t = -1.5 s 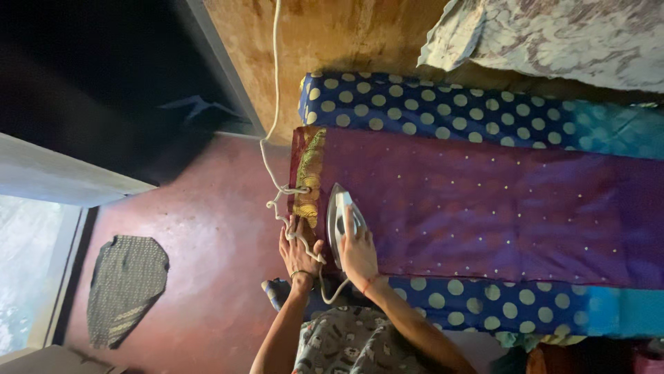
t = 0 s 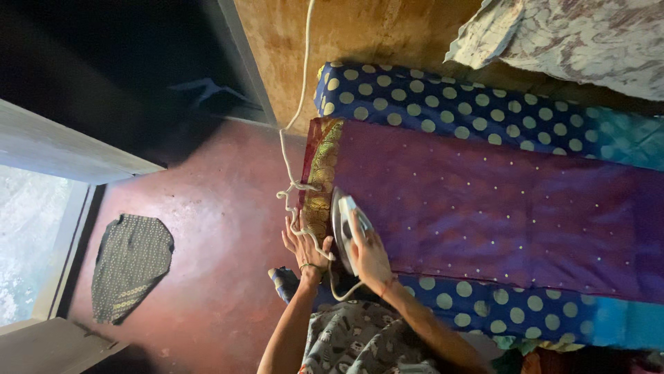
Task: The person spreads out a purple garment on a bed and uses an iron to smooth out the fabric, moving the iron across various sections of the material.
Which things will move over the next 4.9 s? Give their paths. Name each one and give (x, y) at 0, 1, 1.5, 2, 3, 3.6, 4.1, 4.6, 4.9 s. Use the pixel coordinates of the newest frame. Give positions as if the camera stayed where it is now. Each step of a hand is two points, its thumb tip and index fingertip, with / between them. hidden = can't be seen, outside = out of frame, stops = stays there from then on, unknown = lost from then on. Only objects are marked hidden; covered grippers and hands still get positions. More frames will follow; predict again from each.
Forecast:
white electric iron: (350, 229) (341, 217) (334, 162) (335, 161) (357, 142) (364, 222) (377, 171) (377, 177) (374, 225)
left hand: (334, 234)/(298, 212) (293, 229)/(273, 214) (312, 237)/(302, 223) (320, 236)/(296, 222) (322, 238)/(296, 222) (329, 239)/(311, 218) stops
right hand: (352, 241)/(356, 209) (338, 227)/(350, 198) (328, 165)/(342, 133) (332, 164)/(346, 135) (351, 145)/(369, 114) (362, 229)/(373, 200) (374, 175)/(388, 145) (372, 176)/(389, 148) (372, 233)/(384, 204)

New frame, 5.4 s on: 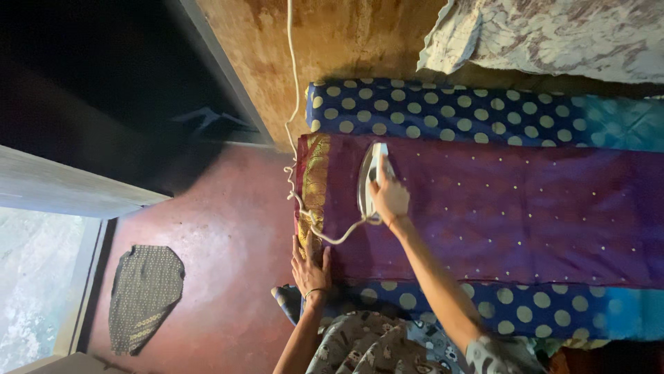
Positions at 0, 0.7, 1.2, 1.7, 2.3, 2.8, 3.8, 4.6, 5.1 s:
white electric iron: (376, 181) (381, 226) (387, 208) (385, 210) (387, 227) (393, 168) (398, 186) (398, 236) (405, 175)
left hand: (327, 249)/(307, 231) (326, 249)/(306, 229) (328, 252)/(306, 233) (352, 277)/(356, 257) (343, 270)/(349, 261) (352, 253)/(347, 234) (351, 249)/(345, 225) stops
right hand: (371, 182)/(384, 154) (379, 232)/(392, 204) (381, 212)/(399, 184) (385, 204)/(396, 176) (379, 230)/(392, 199) (390, 169)/(404, 139) (396, 188)/(410, 159) (397, 243)/(411, 213) (402, 177)/(418, 147)

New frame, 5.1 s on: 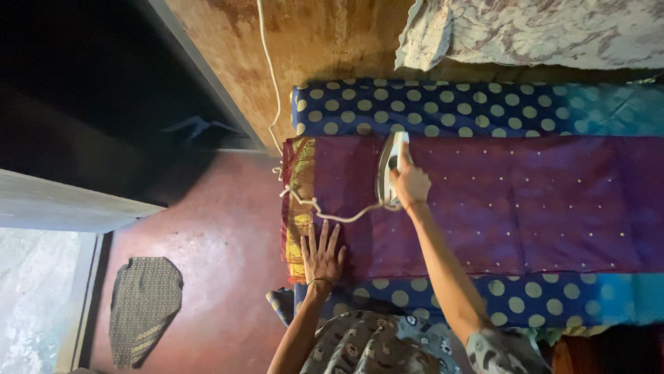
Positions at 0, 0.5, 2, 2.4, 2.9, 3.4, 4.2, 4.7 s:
white electric iron: (393, 169) (396, 207) (395, 166) (400, 214) (401, 207) (400, 175) (408, 188) (412, 187)
left hand: (343, 247)/(335, 225) (327, 224)/(321, 209) (351, 241)/(338, 216) (349, 241)/(339, 215) (348, 242)/(338, 218) stops
right hand: (391, 171)/(405, 141) (392, 212)/(409, 184) (392, 169)/(404, 137) (396, 220)/(411, 191) (399, 211)/(413, 182) (399, 177)/(412, 148) (407, 190)/(422, 161) (409, 190)/(423, 161)

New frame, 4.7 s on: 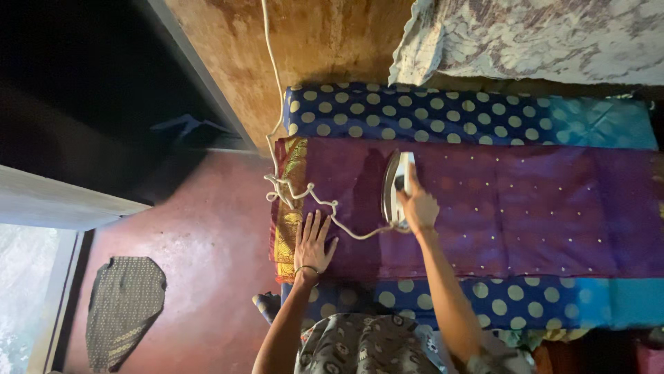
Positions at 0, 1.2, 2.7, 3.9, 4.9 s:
white electric iron: (400, 189) (404, 195) (407, 232) (412, 230) (423, 211)
right hand: (398, 192)/(412, 164) (405, 197)/(416, 168) (405, 236)/(421, 208) (414, 235)/(429, 207) (424, 213)/(437, 187)

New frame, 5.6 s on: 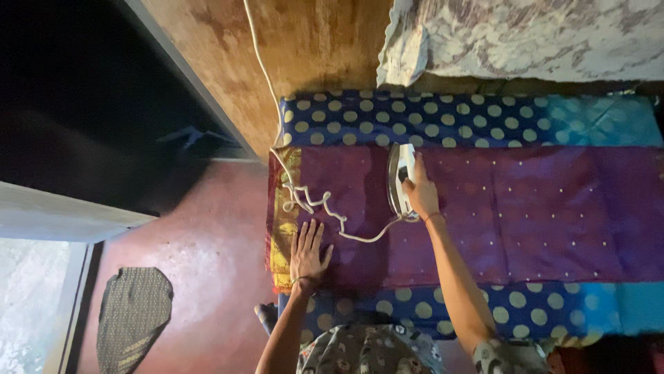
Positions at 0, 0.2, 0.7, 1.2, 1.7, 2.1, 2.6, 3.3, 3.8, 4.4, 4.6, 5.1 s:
white electric iron: (404, 181) (398, 170) (395, 236) (378, 176) (373, 203) (373, 232) (364, 173) (366, 233) (355, 190) (355, 207) (358, 234) (359, 170)
right hand: (406, 181)/(422, 152) (400, 170)/(412, 142) (397, 240)/(410, 211) (381, 175)/(391, 148) (377, 204)/(388, 179) (376, 235)/(387, 207) (365, 171)/(376, 146) (369, 238)/(379, 209) (358, 192)/(366, 162) (356, 212)/(366, 182) (360, 240)/(371, 209) (359, 169)/(372, 142)

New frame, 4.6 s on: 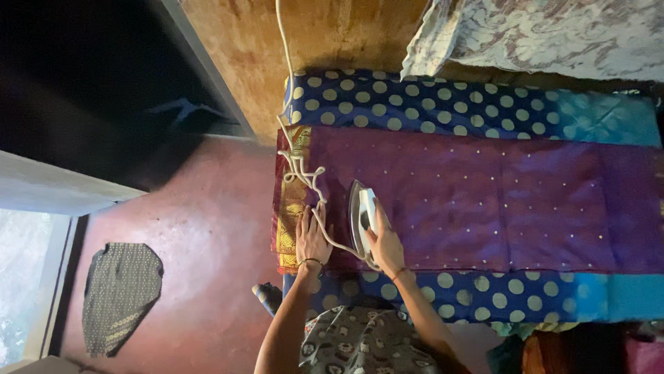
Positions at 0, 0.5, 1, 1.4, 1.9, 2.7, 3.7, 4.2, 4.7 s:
white electric iron: (364, 222) (364, 156) (375, 210) (381, 205) (382, 159) (386, 204) (394, 227) (409, 165) (412, 206)
right hand: (366, 228)/(379, 197) (364, 154)/(379, 128) (376, 213)/(393, 185) (381, 206)/(400, 178) (382, 158)/(399, 131) (387, 207)/(404, 178) (395, 234)/(413, 205) (411, 162)/(429, 136) (413, 208)/(432, 181)

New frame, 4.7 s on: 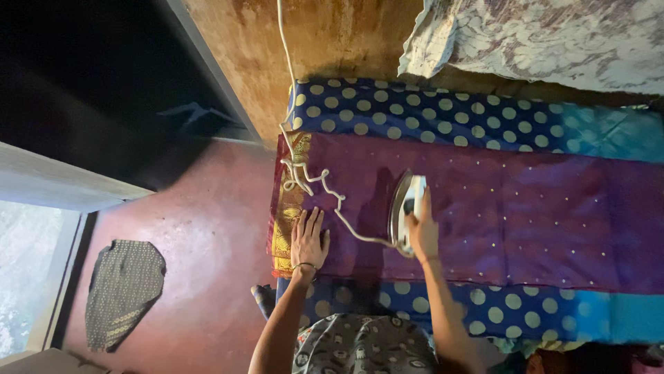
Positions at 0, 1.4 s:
white electric iron: (409, 212) (393, 221)
left hand: (327, 231)/(320, 210) (285, 200)/(278, 200)
right hand: (410, 214)/(430, 187) (394, 222)/(404, 219)

